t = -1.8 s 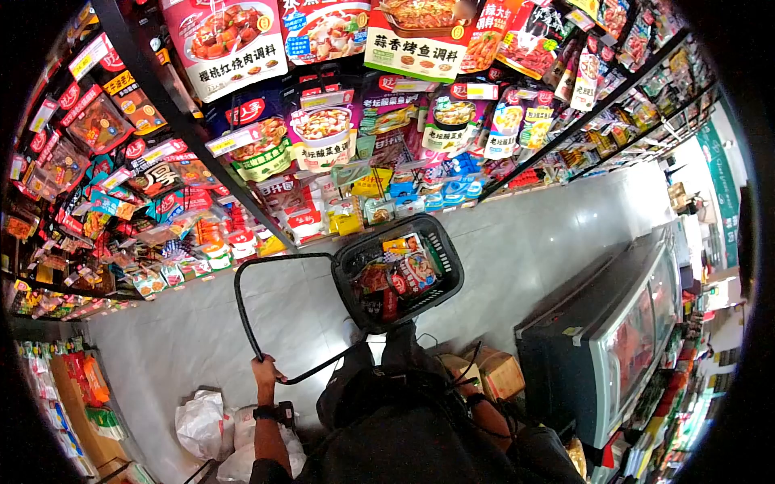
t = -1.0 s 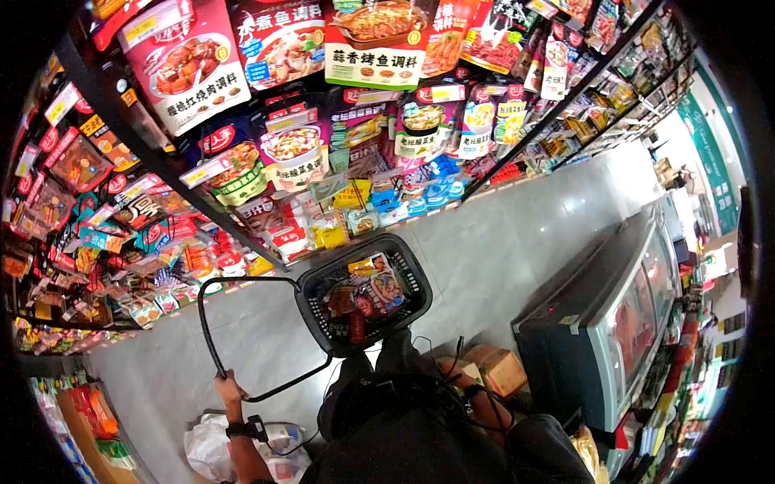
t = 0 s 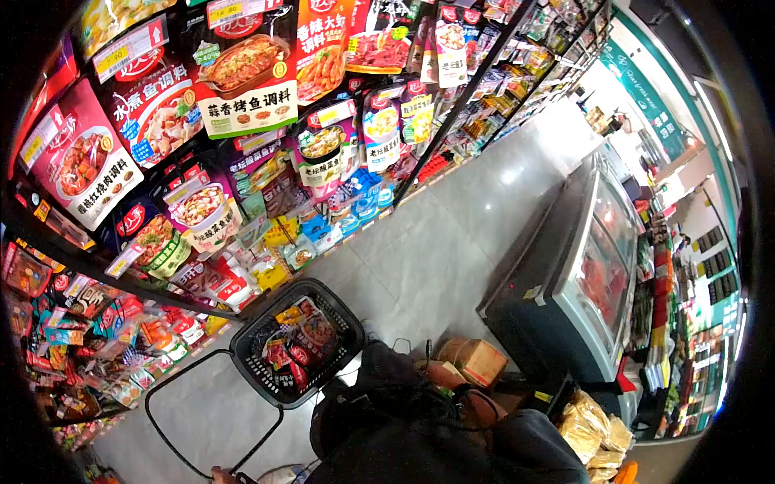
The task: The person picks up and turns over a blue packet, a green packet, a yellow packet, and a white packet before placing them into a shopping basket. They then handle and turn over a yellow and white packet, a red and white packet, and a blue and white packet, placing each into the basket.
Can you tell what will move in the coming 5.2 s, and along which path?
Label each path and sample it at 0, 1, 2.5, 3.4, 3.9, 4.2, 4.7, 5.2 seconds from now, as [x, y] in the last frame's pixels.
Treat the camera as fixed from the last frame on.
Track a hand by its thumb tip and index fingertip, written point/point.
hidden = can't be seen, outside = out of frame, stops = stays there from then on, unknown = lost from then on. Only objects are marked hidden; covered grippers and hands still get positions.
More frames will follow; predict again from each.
blue and white baking powder packet: hidden [312, 203] [333, 252] [314, 281] stops
left hand: [231, 467]/[219, 466] [306, 305]/[306, 299] [329, 287]/[331, 282] [323, 293]/[315, 293] [319, 295]/[311, 295] [311, 300]/[310, 296] [308, 305]/[308, 300] [321, 294]/[309, 297]
right hand: [418, 371]/[414, 365] [389, 261]/[390, 261] [344, 249]/[342, 249] [311, 263]/[298, 275] [315, 286]/[305, 289] stops

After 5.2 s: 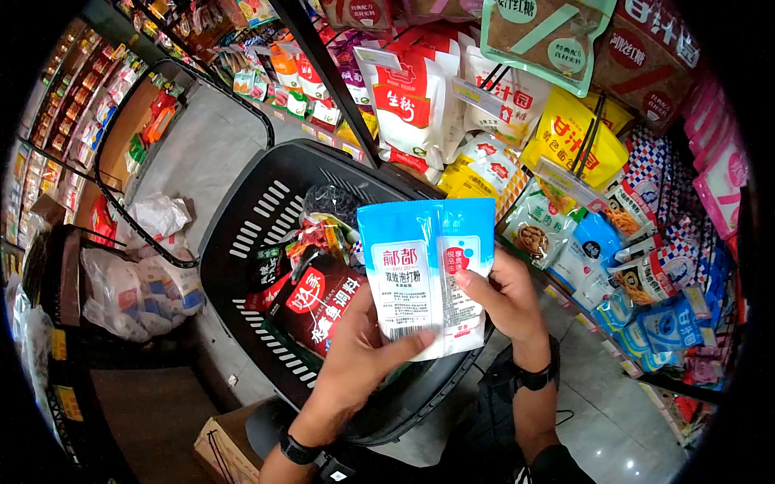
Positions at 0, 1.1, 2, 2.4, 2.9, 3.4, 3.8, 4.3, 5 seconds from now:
blue and white baking powder packet: [427, 278] [388, 260] [378, 266] [381, 267] [383, 267] [383, 265] [386, 265] [391, 264] [394, 282]
left hand: [427, 327]/[411, 279] [403, 316]/[384, 280] [412, 311]/[336, 254] [398, 310]/[335, 254] [391, 308]/[348, 258] [395, 308]/[350, 256] [404, 311]/[364, 261] [398, 317]/[363, 263] [375, 313]/[383, 290]
right hand: [457, 277]/[451, 256] [425, 316]/[426, 234] [421, 299]/[421, 240] [425, 295]/[427, 240] [424, 287]/[427, 233] [425, 281]/[430, 233] [429, 278]/[434, 229] [431, 275]/[438, 225] [434, 285]/[442, 236]

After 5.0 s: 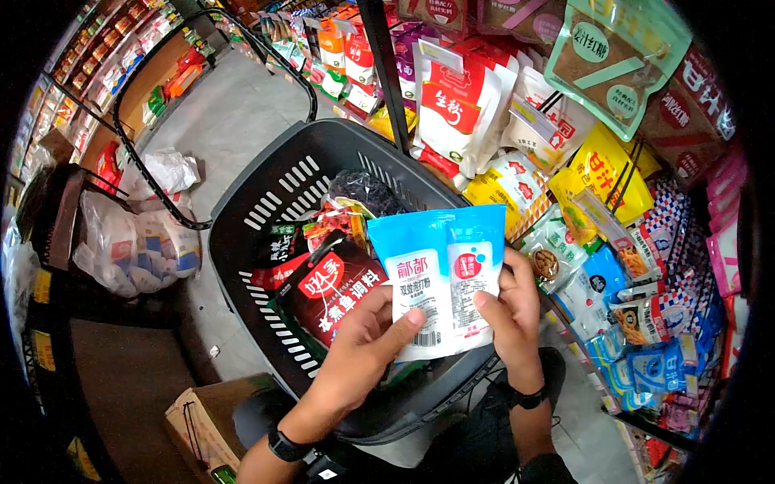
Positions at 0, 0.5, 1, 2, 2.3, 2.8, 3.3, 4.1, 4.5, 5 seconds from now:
blue and white baking powder packet: [438, 282] [442, 275] [439, 270] [433, 269] [406, 244] [456, 237] [447, 255] [456, 251] [453, 258] [411, 219]
left hand: [418, 310]/[424, 288] [396, 286]/[422, 286] [361, 268]/[403, 269] [394, 284]/[410, 272] [368, 277]/[389, 271] [414, 309]/[435, 287] [381, 289]/[399, 279] [442, 320]/[427, 281] [433, 327]/[425, 290] [411, 308]/[387, 268]
right hand: [478, 290]/[490, 244] [483, 289]/[494, 240] [480, 282]/[493, 234] [476, 286]/[488, 234] [477, 296]/[499, 223] [463, 298]/[475, 238] [474, 307]/[471, 242] [479, 305]/[482, 236] [472, 319]/[485, 245] [480, 307]/[508, 232]

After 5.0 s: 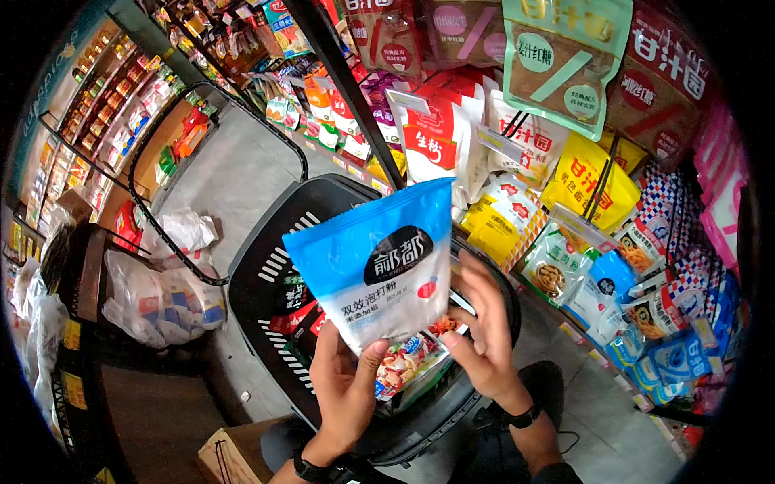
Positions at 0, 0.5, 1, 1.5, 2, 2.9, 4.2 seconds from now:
blue and white baking powder packet: [378, 266] [487, 280] [369, 298] [373, 299] [376, 298] [404, 370] [443, 373]
left hand: [385, 341]/[363, 309] [425, 369]/[417, 326] [352, 333]/[355, 301] [342, 330]/[353, 301] [349, 330]/[354, 301] [377, 373]/[383, 358] [434, 371]/[435, 368]
right hand: [447, 334]/[469, 264] [472, 352]/[447, 286] [421, 368]/[444, 303] [435, 353]/[455, 292] [438, 351]/[456, 296] [469, 328]/[467, 303] [561, 283]/[576, 285]

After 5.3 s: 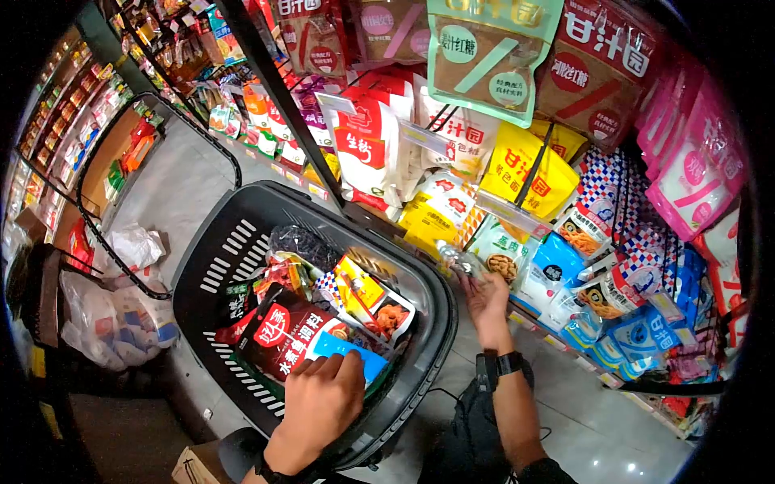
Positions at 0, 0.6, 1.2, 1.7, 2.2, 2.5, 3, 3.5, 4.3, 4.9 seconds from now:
blue and white baking powder packet: [345, 361] [327, 365] [328, 389] stops
green and white spouted packet: [463, 264] [482, 280] [408, 345] [301, 268] [398, 244] [372, 264] [361, 276] stops
left hand: [355, 371]/[349, 372] [362, 370]/[357, 364] [378, 386]/[382, 354] [314, 333]/[304, 307] [366, 379]/[374, 329] [310, 342]/[301, 324] [313, 338]/[313, 335] [322, 339]/[319, 333] [329, 344]/[324, 340] [329, 340]/[320, 336]
right hand: [492, 268]/[477, 263] [501, 300]/[475, 285] [434, 385]/[415, 333] [359, 347]/[374, 288] [407, 345]/[406, 285] [410, 359]/[396, 290] [427, 356]/[395, 294] [435, 354]/[402, 294] [442, 349]/[411, 295] [442, 346]/[411, 293]

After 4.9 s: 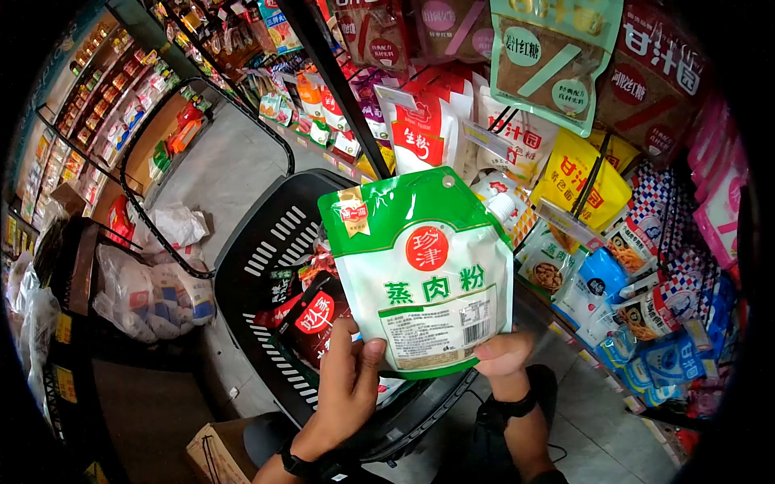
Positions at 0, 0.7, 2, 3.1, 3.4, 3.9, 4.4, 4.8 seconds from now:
green and white spouted packet: [421, 273] [419, 274] [425, 272] [341, 304] [347, 296] [390, 342] [398, 345] [397, 345]
left hand: [377, 336]/[368, 331] [376, 337]/[370, 334] [371, 338]/[363, 306] [401, 403]/[384, 328] [366, 327]/[364, 304] [385, 354]/[379, 340] [359, 349]/[346, 329] [358, 344]/[349, 334]
right hand: [487, 351]/[463, 295] [497, 333]/[461, 292] [517, 296]/[471, 271] [400, 402]/[379, 327] [396, 375]/[376, 326] [536, 271]/[527, 271] [496, 261]/[500, 257] [501, 255]/[501, 251]

